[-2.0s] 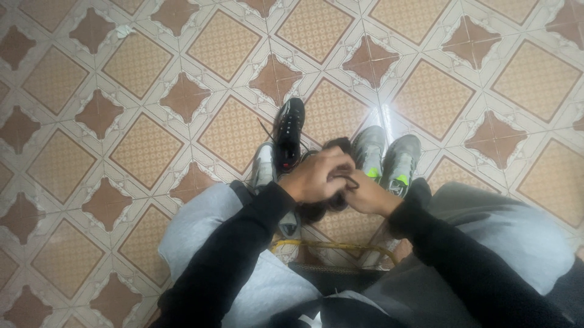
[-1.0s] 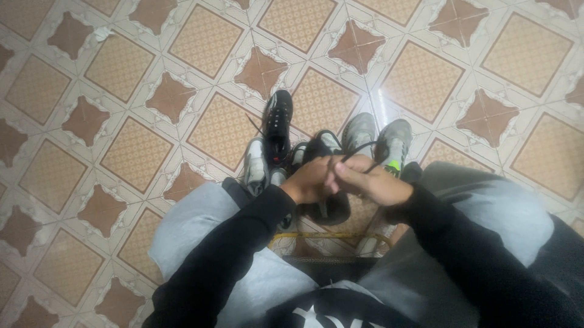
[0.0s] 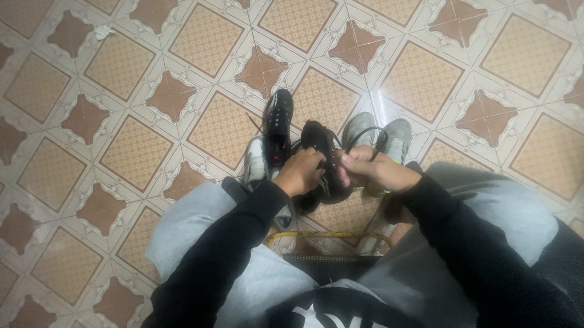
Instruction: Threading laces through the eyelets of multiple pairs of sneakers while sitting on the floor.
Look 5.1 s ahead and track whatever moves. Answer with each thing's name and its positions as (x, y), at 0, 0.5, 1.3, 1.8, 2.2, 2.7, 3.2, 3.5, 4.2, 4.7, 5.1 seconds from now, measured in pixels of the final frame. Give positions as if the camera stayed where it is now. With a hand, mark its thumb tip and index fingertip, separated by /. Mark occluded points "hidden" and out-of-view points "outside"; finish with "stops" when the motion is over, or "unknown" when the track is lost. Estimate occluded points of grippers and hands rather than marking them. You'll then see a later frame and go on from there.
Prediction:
black sneaker with red accents: (323, 162) (342, 185) (333, 166) (337, 173) (334, 163) (328, 152) (335, 161) (330, 158) (313, 165) stops
black shoelace: (358, 139) (367, 140) (385, 133) (382, 131) (380, 130) (378, 129) (343, 142) (322, 150) (292, 137) (334, 160) (342, 154)
left hand: (321, 171)/(324, 161) (330, 191)/(331, 191) (332, 170)/(329, 173) (330, 172)/(329, 164) (323, 169)/(336, 148) (308, 138)/(307, 122) (312, 125)/(289, 110) (277, 102)/(281, 112) (271, 103)/(257, 96) (304, 166)/(302, 161) (299, 187)/(298, 180)
right hand: (338, 155)/(341, 183) (347, 161)/(350, 191) (366, 147)/(359, 177) (368, 142)/(362, 172) (363, 145)/(366, 171) (366, 139)/(369, 165) (351, 145)/(361, 168) (340, 159)/(355, 172) (325, 178)/(343, 186) (329, 171)/(343, 180) (343, 170)/(353, 174)

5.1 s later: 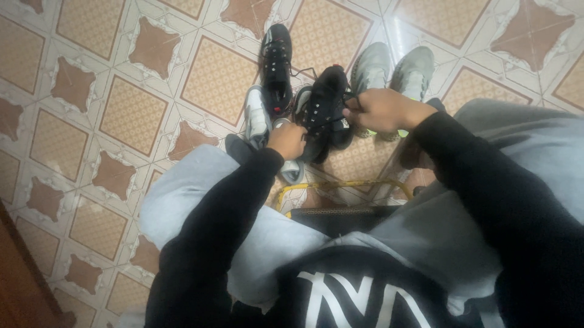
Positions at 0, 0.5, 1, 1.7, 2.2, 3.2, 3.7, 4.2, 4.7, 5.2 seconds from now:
black sneaker with red accents: (321, 114) (334, 111) (329, 132) (352, 132) (342, 123) (356, 125) (359, 133) (344, 134) (347, 133) (350, 137)
black shoelace: (349, 100) (357, 96) (334, 107) (330, 123) (337, 123) outside (559, 178) (538, 212) (388, 133) (374, 147)
left hand: (304, 141)/(304, 134) (316, 135)/(316, 133) (328, 126)/(327, 125) (348, 149)/(340, 125) (356, 155)/(334, 126) (332, 162)/(335, 126) (339, 170)/(343, 133) (337, 149)/(336, 155) (332, 159)/(334, 160) (345, 171)/(340, 172)
right hand: (351, 119)/(364, 123) (365, 116)/(371, 117) (348, 123)/(338, 107) (333, 129)/(338, 138) (339, 124)/(346, 137) outside unknown

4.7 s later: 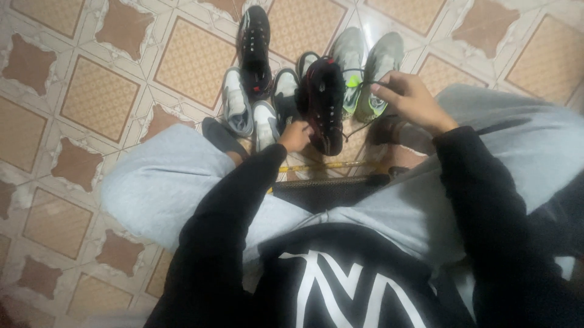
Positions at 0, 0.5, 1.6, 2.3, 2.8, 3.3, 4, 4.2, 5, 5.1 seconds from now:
black sneaker with red accents: (325, 105) (330, 107) (330, 103) (335, 100) stops
black shoelace: (365, 89) (351, 119) (349, 133) (363, 125) (343, 21) (347, 25) (336, 33) (364, 20) outside (293, 15)
left hand: (311, 132)/(313, 134) (324, 141)/(319, 144) (333, 133)/(333, 131) (343, 123)/(341, 125) (333, 34)/(341, 40) (337, 60)/(333, 53) (351, 62)/(351, 47) (350, 53)/(342, 69) outside outside
right hand: (374, 90)/(378, 94) (348, 133)/(352, 127) (345, 138)/(343, 136) (367, 126)/(363, 125) (374, 52)/(361, 44) outside/(367, 18) (354, 22)/(337, 35) outside (436, 6)/outside (383, 33)/(401, 7)

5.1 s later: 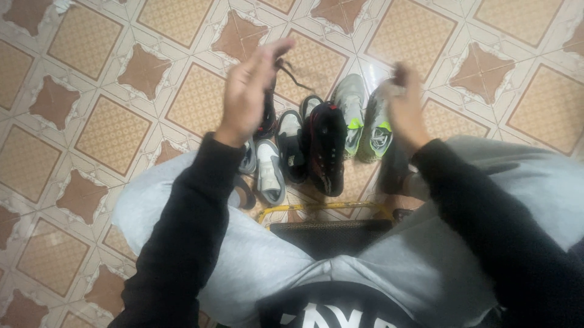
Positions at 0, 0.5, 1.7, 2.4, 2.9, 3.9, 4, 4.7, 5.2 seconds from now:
black sneaker with red accents: (327, 149) (327, 149) (327, 149) (327, 149) (327, 149) (323, 154) (322, 152) (313, 155) (316, 152)
black shoelace: (290, 73) (310, 136) (348, 100) (306, 100) (313, 107) hidden hidden hidden hidden
left hand: (265, 55)/(289, 47) (322, 87)/(317, 119) (350, 132)/(352, 84) (296, 76)/(307, 89) (319, 94)/(317, 104) (308, 111)/(300, 100) (302, 116)/(294, 104) (295, 127)/(291, 108) (257, 101)/(249, 79)
right hand: (380, 85)/(397, 62) (289, 158)/(291, 167) (354, 84)/(346, 92) (323, 99)/(315, 102) (313, 122)/(304, 120) (352, 130)/(353, 129) (347, 129)/(349, 128) (313, 145)/(324, 140) (334, 149)/(336, 138)

